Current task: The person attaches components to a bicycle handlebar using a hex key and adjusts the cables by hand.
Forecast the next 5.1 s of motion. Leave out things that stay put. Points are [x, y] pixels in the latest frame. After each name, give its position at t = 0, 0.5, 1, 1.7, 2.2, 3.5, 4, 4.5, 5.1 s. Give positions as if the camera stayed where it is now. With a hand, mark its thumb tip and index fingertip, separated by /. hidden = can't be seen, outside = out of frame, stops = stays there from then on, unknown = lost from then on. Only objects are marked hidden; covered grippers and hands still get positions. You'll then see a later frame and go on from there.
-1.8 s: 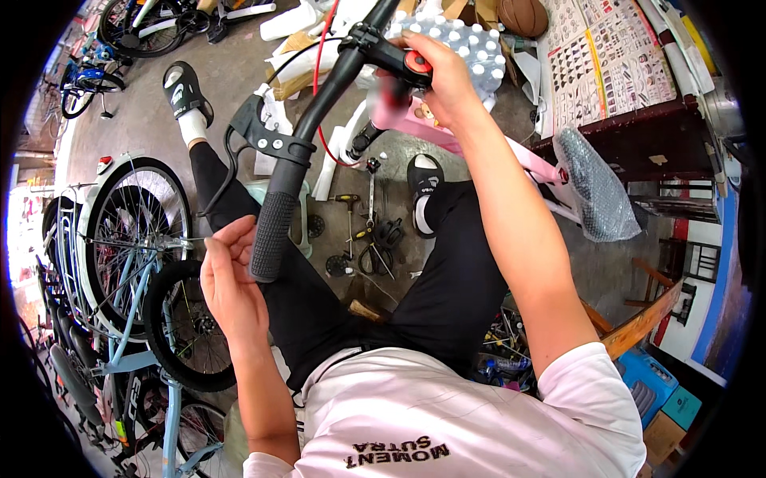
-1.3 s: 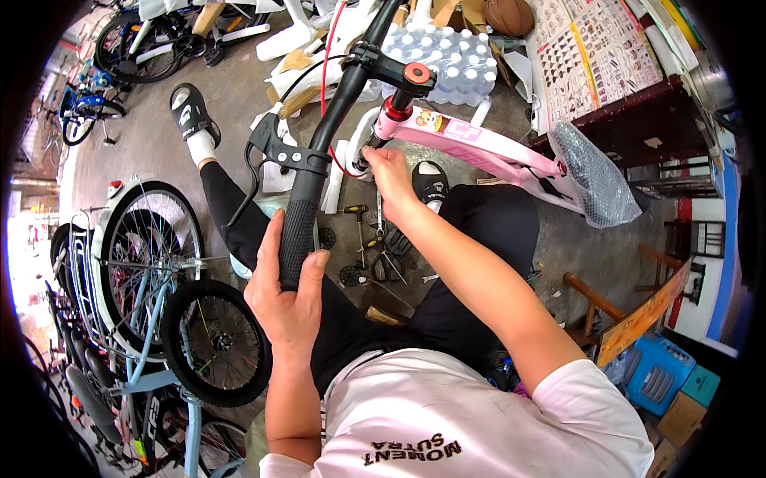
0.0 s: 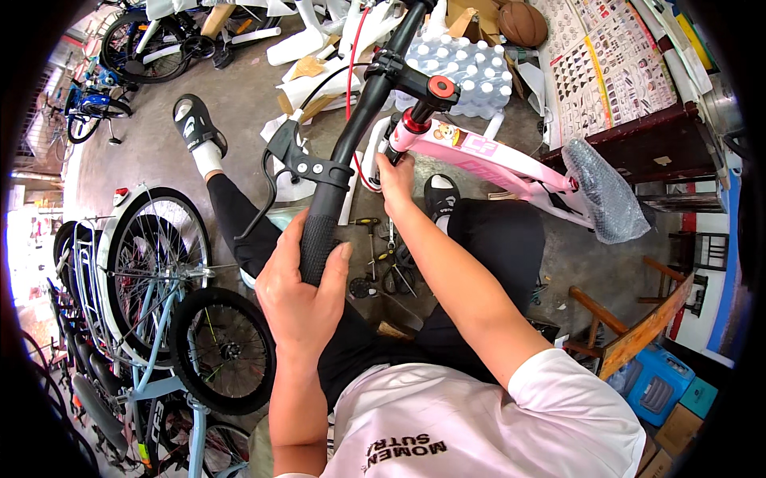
black and yellow T-handle hex key: [371, 233] [371, 233] [371, 233] [371, 233] [371, 233] [325, 278] [205, 237] [249, 210] [248, 196]
left hand: [340, 247]/[308, 213] [335, 233]/[308, 210] [337, 234]/[312, 212] [340, 234]/[312, 214] [287, 248]/[298, 244] [312, 262]/[298, 254] [203, 250]/[188, 213] [238, 227]/[235, 177] [235, 213]/[245, 164]
right hand: [380, 156]/[394, 151] [341, 171]/[320, 202] [335, 152]/[300, 185] [328, 143]/[314, 192] [361, 112]/[374, 160] [363, 116]/[357, 165] [324, 133]/[304, 165] [324, 139]/[307, 164] [329, 132]/[328, 186]

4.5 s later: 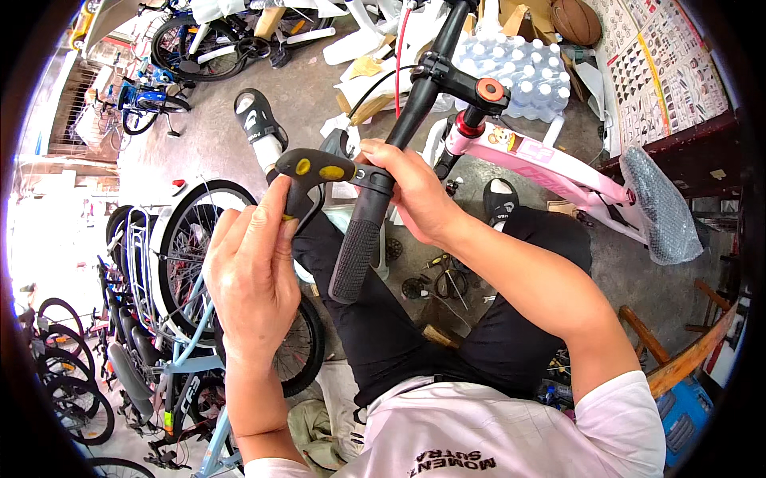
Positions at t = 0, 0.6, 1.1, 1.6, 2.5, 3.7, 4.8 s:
black and yellow T-handle hex key: [291, 213] [282, 205] [309, 152] [391, 138] [384, 216] [358, 218] [348, 222]
left hand: [282, 226]/[280, 180] [279, 214]/[288, 169] [289, 162]/[310, 119] [362, 175]/[360, 134] [462, 274]/[388, 178] [396, 374]/[391, 357] [387, 371]/[378, 355]
right hand: [371, 143]/[356, 167] [376, 137]/[377, 190] [380, 136]/[384, 185] [382, 144]/[379, 172] [379, 131]/[376, 172] [381, 155]/[379, 179] [382, 142]/[362, 190]

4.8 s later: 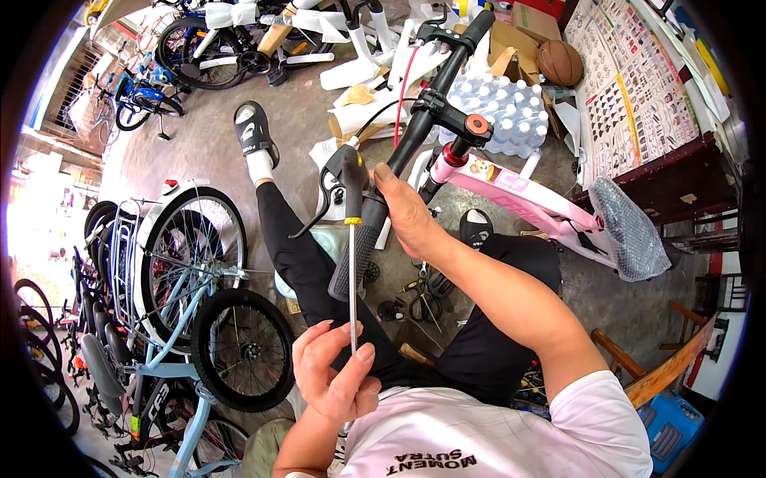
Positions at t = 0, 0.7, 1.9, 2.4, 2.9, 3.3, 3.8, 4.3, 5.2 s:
pink bicycle frame with black handlebar: [449, 165] [452, 164] [449, 160] [446, 165] [456, 164] [458, 129] [451, 163] stops
black and yellow T-handle hex key: [353, 225] [316, 220] [401, 170] [384, 212] [398, 214] [499, 197] [311, 375] [337, 374] [363, 389]
left hand: [377, 368]/[371, 348] [251, 348]/[259, 298] [524, 235]/[511, 205] [427, 360]/[443, 329] [404, 293]/[421, 245] [475, 311]/[461, 282] [320, 378]/[324, 381] [337, 384]/[347, 387] [378, 411]/[381, 414]
right hand: [382, 162]/[357, 204] [372, 169]/[353, 199] [380, 161]/[363, 191] [377, 167]/[363, 195] [392, 160]/[364, 188] [454, 122]/[420, 148] [426, 221]/[433, 225] [442, 262]/[450, 258] [428, 262]/[437, 257]

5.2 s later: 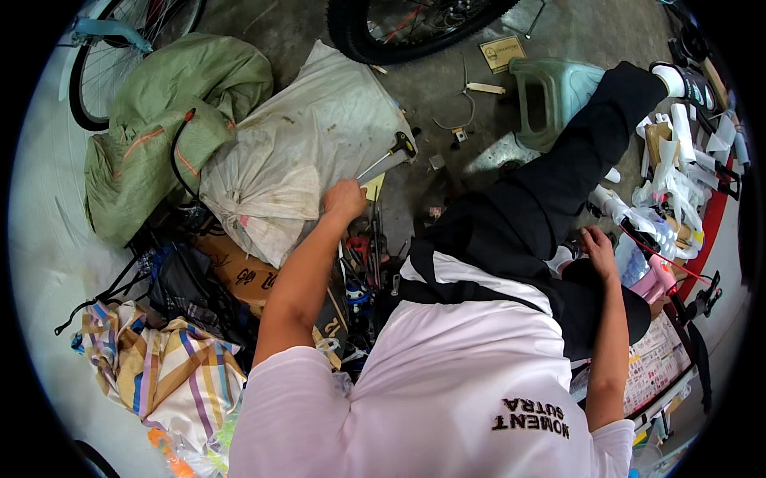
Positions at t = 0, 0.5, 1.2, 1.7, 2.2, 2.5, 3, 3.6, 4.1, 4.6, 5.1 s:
short black cable housing: hidden hidden hidden hidden hidden outside [675, 152] [691, 130] [702, 134] [702, 138] [692, 146]
left hand: [363, 189]/[355, 191] [353, 188]/[344, 181] [359, 220]/[357, 218] [359, 210]/[363, 201] [385, 107]/[387, 81] outside unknown
right hand: [583, 231]/[581, 235] [585, 219]/[584, 224] [570, 228]/[572, 230] [555, 226]/[557, 227] [572, 218]/[571, 213] [616, 200]/[609, 194] [645, 216]/[627, 213] [652, 215]/[633, 222] [634, 215]/[622, 215] [618, 214]/[611, 216] [609, 211]/[604, 211]

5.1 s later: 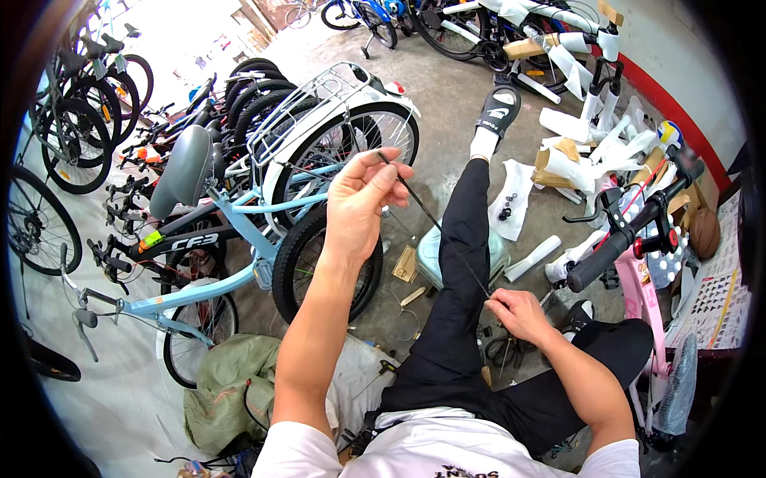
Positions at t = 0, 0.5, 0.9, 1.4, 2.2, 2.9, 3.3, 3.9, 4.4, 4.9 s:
pink bicycle frame with black handlebar: [627, 258] [627, 258] [627, 258] [627, 258] [627, 258] [621, 249] [609, 255] [606, 248] stops
short black cable housing: [433, 222] [447, 232] [445, 239] [501, 182] [626, 210] [587, 217] [540, 218] stops
left hand: [381, 163]/[395, 155] [408, 193]/[414, 176] [386, 177]/[409, 184] [484, 236]/[491, 225] [579, 263]/[591, 245] [556, 279]/[566, 236] [512, 303]/[520, 258] [527, 292]/[535, 246] [533, 284]/[541, 241] [532, 277]/[540, 240]
right hand: [488, 306]/[494, 306] [489, 306]/[496, 304] [487, 308]/[498, 308] [503, 315]/[508, 308] [669, 223]/[674, 216] [649, 213]/[655, 202] [629, 223]/[639, 207] [632, 212]/[635, 212] [643, 192]/[630, 181] [642, 189]/[628, 179]

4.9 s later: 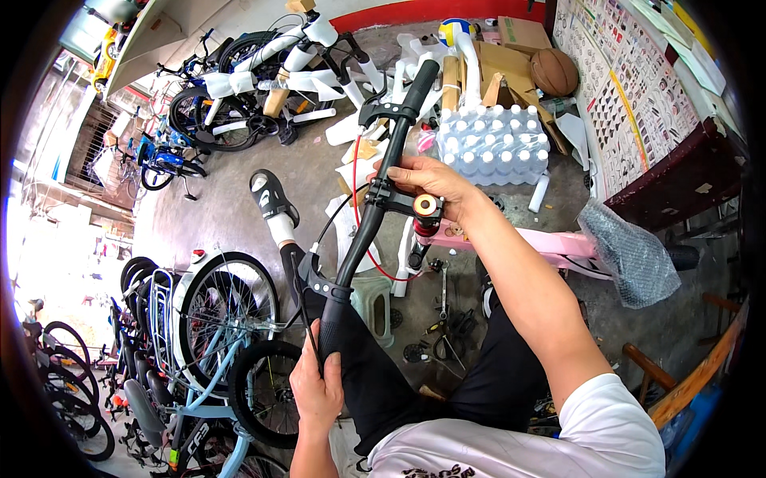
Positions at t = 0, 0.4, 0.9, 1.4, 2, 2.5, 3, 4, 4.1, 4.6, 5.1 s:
short black cable housing: [304, 313] [303, 314] [309, 291] [340, 276] [343, 272] stops
left hand: [329, 354]/[313, 324] [328, 353]/[313, 324] [320, 362]/[298, 331] [323, 328]/[320, 299] [326, 320]/[326, 291] stops
right hand: [387, 170]/[374, 169] [386, 170]/[375, 170] [395, 155]/[391, 161] [365, 260]/[353, 243] [362, 263]/[352, 239] [366, 267]/[354, 240] stops

